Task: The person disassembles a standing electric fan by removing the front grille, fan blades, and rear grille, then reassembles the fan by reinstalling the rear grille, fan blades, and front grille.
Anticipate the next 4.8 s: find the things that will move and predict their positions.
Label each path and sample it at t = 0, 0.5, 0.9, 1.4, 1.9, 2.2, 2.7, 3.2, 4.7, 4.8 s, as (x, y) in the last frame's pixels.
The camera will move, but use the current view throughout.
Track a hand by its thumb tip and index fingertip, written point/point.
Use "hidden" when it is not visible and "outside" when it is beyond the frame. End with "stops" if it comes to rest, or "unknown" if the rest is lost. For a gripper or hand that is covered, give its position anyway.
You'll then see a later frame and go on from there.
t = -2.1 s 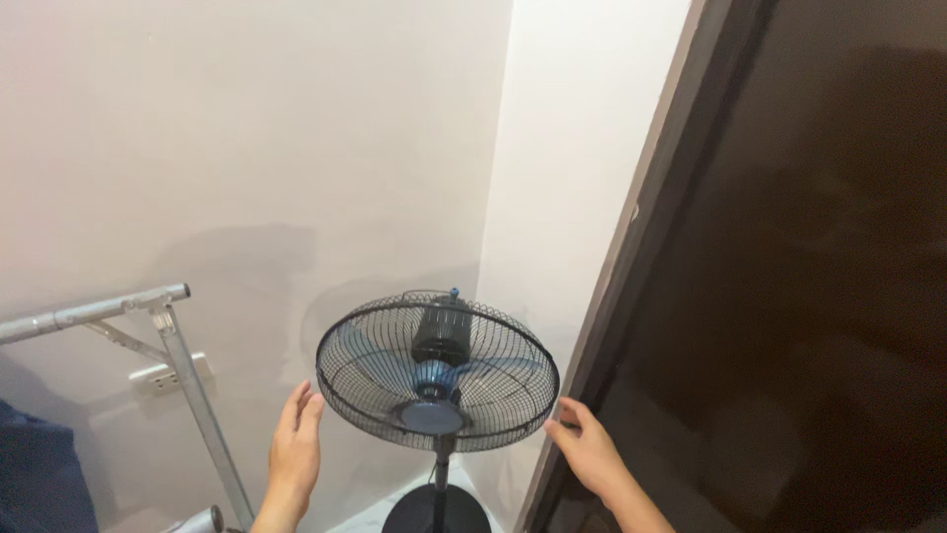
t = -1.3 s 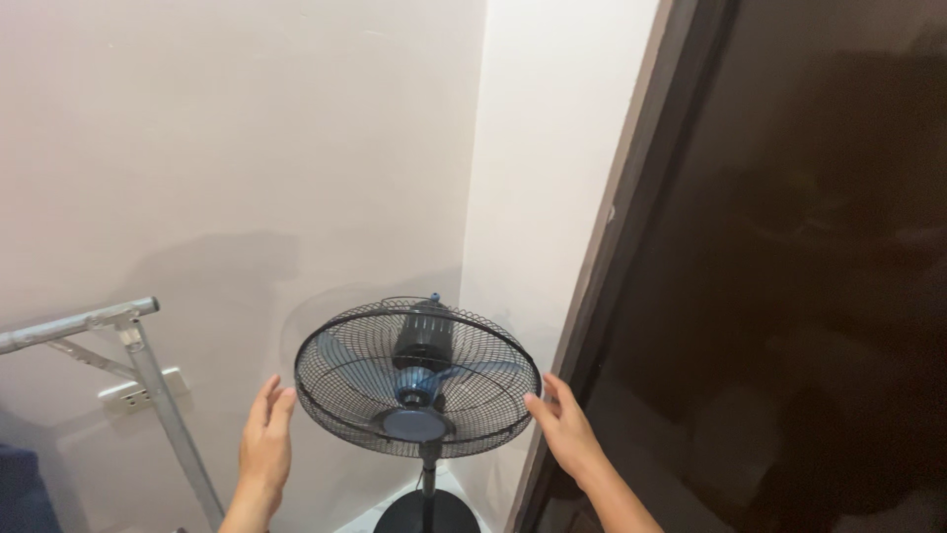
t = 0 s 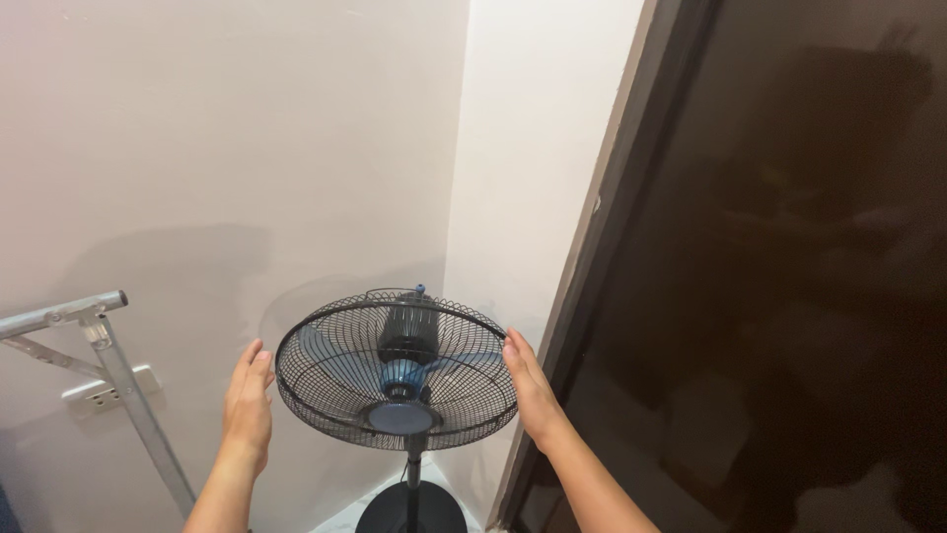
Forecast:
black wire front grille with blue center badge: (400, 388) (400, 388) (400, 388) (405, 398) (411, 386) (415, 375) (424, 354) (430, 348) (446, 358) (444, 356)
black standing fan with rear grille: (405, 361) (405, 361) (405, 361) (414, 367) (418, 354) (419, 347) (425, 332) (430, 329) (439, 336) (438, 334)
translucent blue fan blades: (402, 375) (402, 375) (402, 375) (402, 375) (402, 375) (419, 360) (426, 335) (431, 327) (446, 332) (445, 330)
left hand: (262, 354)/(257, 341) (255, 356)/(248, 345) (252, 365)/(248, 356) (268, 368)/(270, 367) (272, 354)/(287, 360) (282, 329)/(297, 339) (309, 279)/(321, 303) (325, 268)/(310, 304) (309, 320)/(309, 322) (307, 321)/(307, 323)
right hand: (511, 345)/(509, 328) (523, 353)/(522, 337) (537, 370)/(543, 354) (532, 372)/(539, 363) (540, 354)/(541, 357) (544, 336)/(543, 348) (552, 313)/(540, 350) (555, 311)/(545, 347) (561, 309)/(557, 316) (561, 309)/(557, 315)

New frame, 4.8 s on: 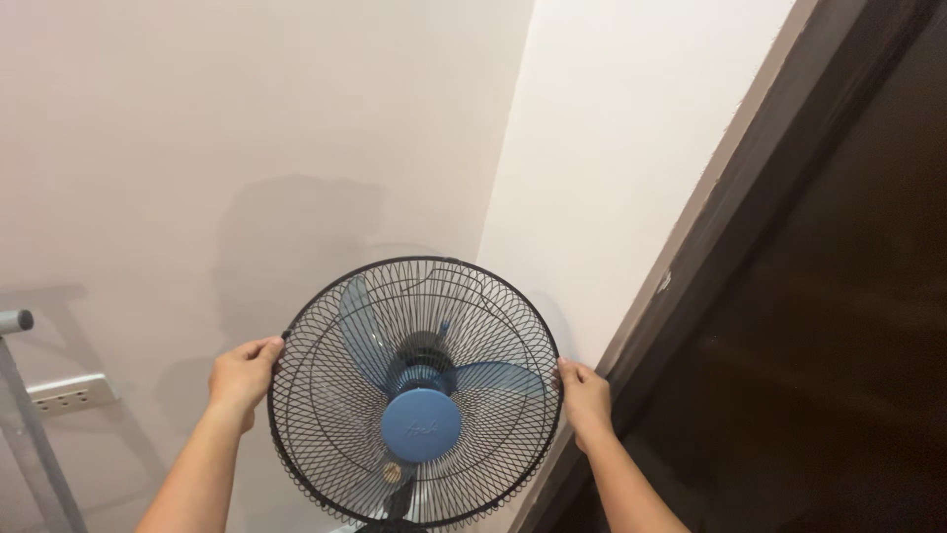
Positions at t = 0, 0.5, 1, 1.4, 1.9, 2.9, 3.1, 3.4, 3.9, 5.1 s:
black wire front grille with blue center badge: (419, 409) (422, 396) (422, 392) (428, 382) (426, 386) (435, 375) (433, 372) (431, 373) (427, 376) (436, 383)
black standing fan with rear grille: (420, 375) (414, 367) (411, 365) stops
translucent blue fan blades: (422, 382) (406, 370) stops
left hand: (278, 343)/(281, 343) (279, 334)/(280, 336) (274, 333)/(272, 336) (280, 327)/(273, 345) (273, 322)/(271, 338) (338, 479)/(344, 474) (336, 481)/(334, 465) (338, 483)/(330, 461) (315, 479)/(311, 470) (311, 464)/(333, 463)
right hand: (562, 363)/(558, 368) (567, 353)/(566, 371) (583, 347)/(578, 357) (574, 388)/(549, 385) (567, 403)/(540, 401) (570, 392)/(543, 392) (569, 391)/(540, 391) (569, 392)/(543, 393) (550, 449)/(526, 451) (518, 485)/(507, 478)

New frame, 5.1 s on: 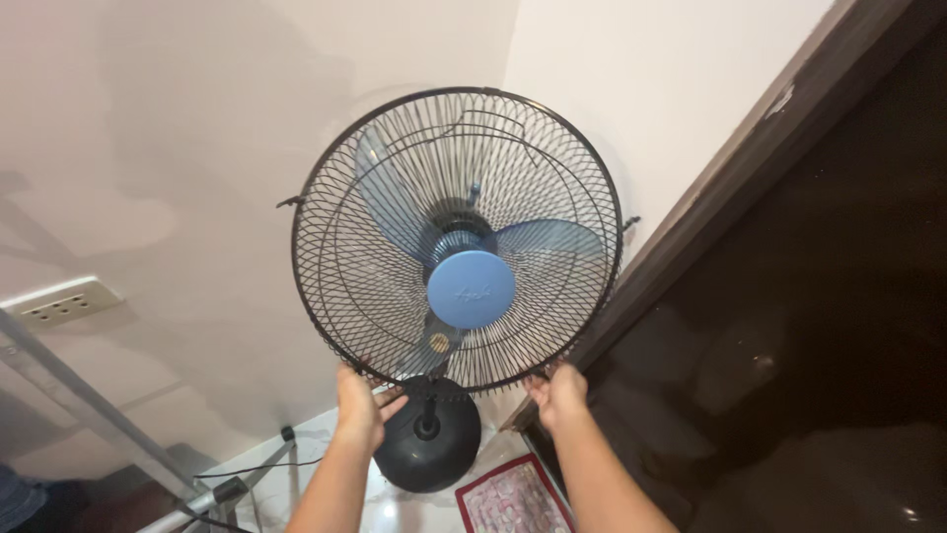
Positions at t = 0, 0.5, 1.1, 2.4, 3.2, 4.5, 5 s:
black wire front grille with blue center badge: (466, 268) (471, 266) (463, 265) (437, 238) (193, 96) outside outside
left hand: (347, 359)/(369, 356) (289, 298)/(318, 290) (283, 277)/(302, 272) (220, 246)/(250, 235) outside unknown
right hand: (558, 361)/(546, 355) (622, 293)/(601, 288) (619, 287)/(601, 280) (618, 258)/(595, 262) outside outside outside

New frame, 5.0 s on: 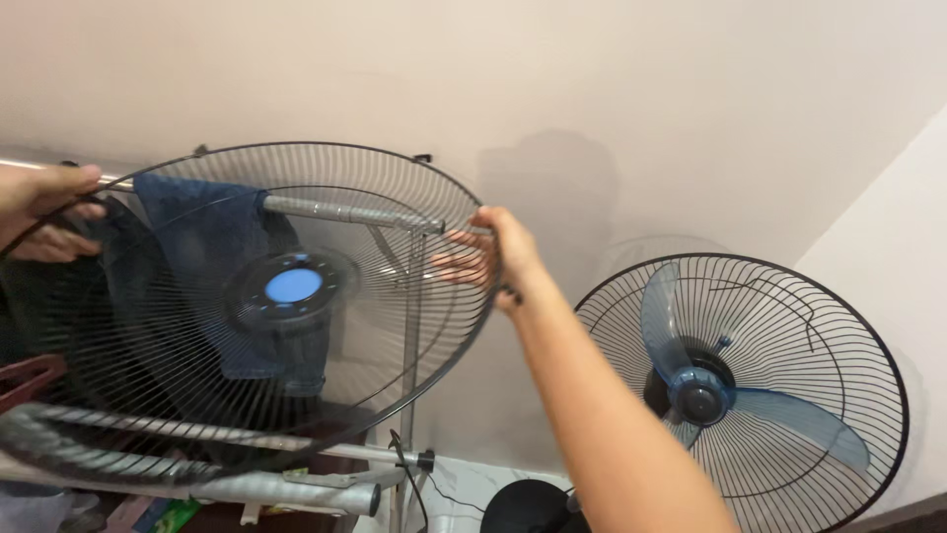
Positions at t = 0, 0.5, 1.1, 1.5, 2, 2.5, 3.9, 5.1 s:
black wire front grille with blue center badge: (274, 293) (241, 307) (381, 273) (381, 273) (381, 273) (381, 273) (381, 273) hidden
translucent blue fan blades: (698, 394) (698, 394) (698, 394) (698, 394) (688, 367) stops
round black blade cap nut: (698, 403) (698, 403) (698, 403) (698, 403) (697, 380) (702, 381) (697, 372) (699, 372)
left hand: (109, 174)/(102, 209) (110, 185)/(82, 190) (466, 118)/(448, 101) (711, 248)/(688, 235) (661, 351)/(639, 353) (659, 348)/(648, 356) (660, 343)/(659, 355) (648, 354)/(653, 361)
right hand: (487, 211)/(470, 222) (456, 227)/(437, 237) (618, 242)/(593, 246) (798, 324)/(772, 322) (705, 383)/(714, 383) (678, 384)/(714, 400) (684, 363)/(696, 390) (677, 373)/(701, 395)

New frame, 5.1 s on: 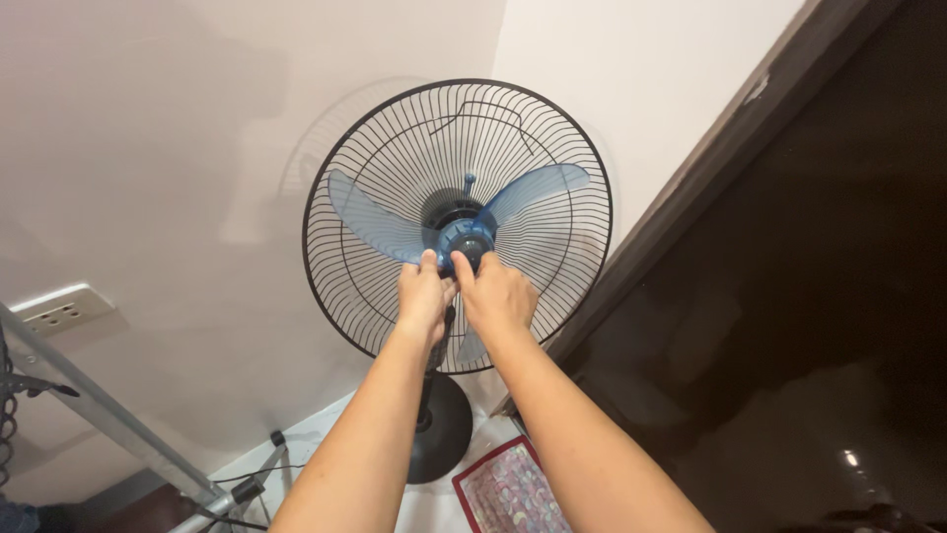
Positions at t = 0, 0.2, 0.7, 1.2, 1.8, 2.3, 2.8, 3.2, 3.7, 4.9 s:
left hand: (427, 253)/(437, 255) (427, 252)/(437, 253) (425, 252)/(433, 257) (451, 255)/(440, 255) stops
right hand: (455, 261)/(487, 267) (457, 272)/(474, 244) (465, 283)/(481, 242) (478, 283)/(484, 246) (477, 282)/(485, 245) (479, 285)/(484, 246) (482, 281)/(490, 261) (463, 272)/(487, 272) (459, 265)/(487, 251) (460, 268)/(490, 252)

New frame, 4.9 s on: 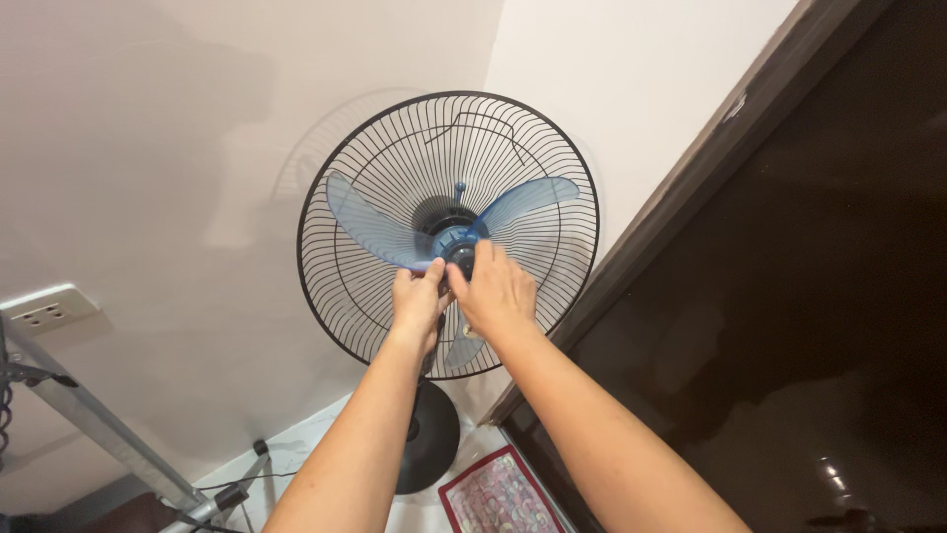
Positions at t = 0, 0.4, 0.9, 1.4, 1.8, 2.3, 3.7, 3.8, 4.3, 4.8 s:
translucent blue fan blades: (457, 249) (455, 251) (455, 250) (456, 249) (452, 250) (453, 248) (445, 260) (444, 275) stops
round black blade cap nut: (463, 261) (460, 262) (459, 261) (460, 261) (460, 263) (461, 262) (467, 257) (414, 247) outside outside
left hand: (438, 262)/(434, 262) (436, 262)/(432, 262) (437, 261)/(433, 262) (438, 263)/(434, 263) (436, 262)/(431, 261) (434, 261)/(431, 264) (422, 270)/(414, 277) (419, 290)/(406, 291) outside outside
right hand: (451, 272)/(480, 257) (451, 273)/(470, 259) (448, 266)/(475, 256) (449, 271)/(476, 257) (449, 282)/(475, 252) (444, 267)/(478, 254) (499, 271)/(465, 217) (447, 264)/(419, 209) outside outside

